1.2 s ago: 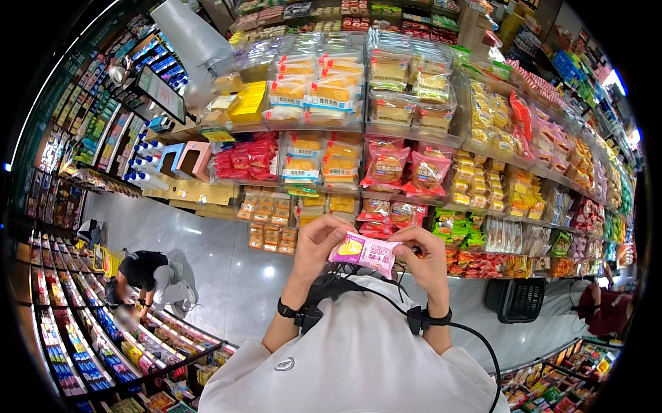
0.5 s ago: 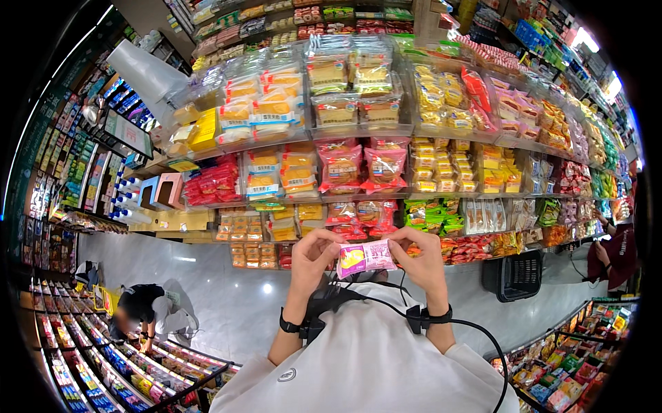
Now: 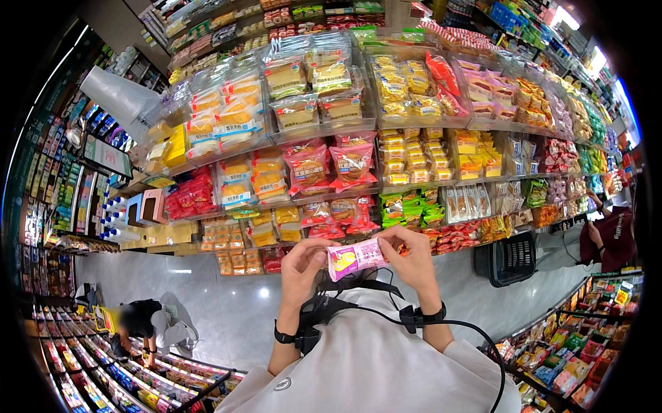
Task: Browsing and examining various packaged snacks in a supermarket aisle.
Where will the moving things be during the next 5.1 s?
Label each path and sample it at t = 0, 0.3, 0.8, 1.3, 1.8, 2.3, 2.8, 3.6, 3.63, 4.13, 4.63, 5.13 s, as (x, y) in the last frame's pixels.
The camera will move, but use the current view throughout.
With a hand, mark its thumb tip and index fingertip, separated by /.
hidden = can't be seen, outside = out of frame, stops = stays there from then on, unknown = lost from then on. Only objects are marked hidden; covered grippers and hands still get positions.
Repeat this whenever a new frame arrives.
small pink snack packet: (357, 258) (351, 259) (325, 256) (338, 271) (401, 317) (464, 362) (499, 372) (562, 320) (563, 322) (574, 343) (558, 384) (572, 366)
left hand: (327, 253)/(329, 242) (323, 249)/(323, 243) (302, 244)/(302, 236) (314, 264)/(320, 251) (384, 312)/(389, 296) (451, 369)/(456, 357) (502, 367)/(505, 364) (565, 309)/(562, 309) (565, 311)/(563, 311) (577, 332)/(574, 331) (560, 376)/(565, 374) (576, 365)/(580, 363)
right hand: (379, 239)/(379, 235) (378, 243)/(375, 238) (354, 245)/(356, 242) (367, 276)/(369, 273) (425, 322)/(425, 319) (479, 363)/(478, 361) (500, 376)/(499, 374) (559, 335)/(563, 332) (560, 337)/(564, 335) (569, 355)/(570, 358) (552, 393)/(553, 395) (562, 369)/(567, 369)

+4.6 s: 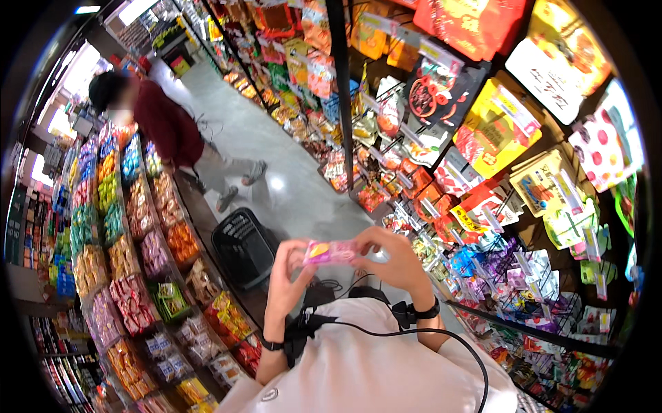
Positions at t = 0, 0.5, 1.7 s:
small pink snack packet: (331, 252) (284, 222) (159, 189)
left hand: (313, 265)/(305, 245) (276, 228)/(269, 197) (161, 194)/(155, 195)
right hand: (354, 264)/(357, 246) (302, 246)/(296, 217) (167, 177)/(153, 178)

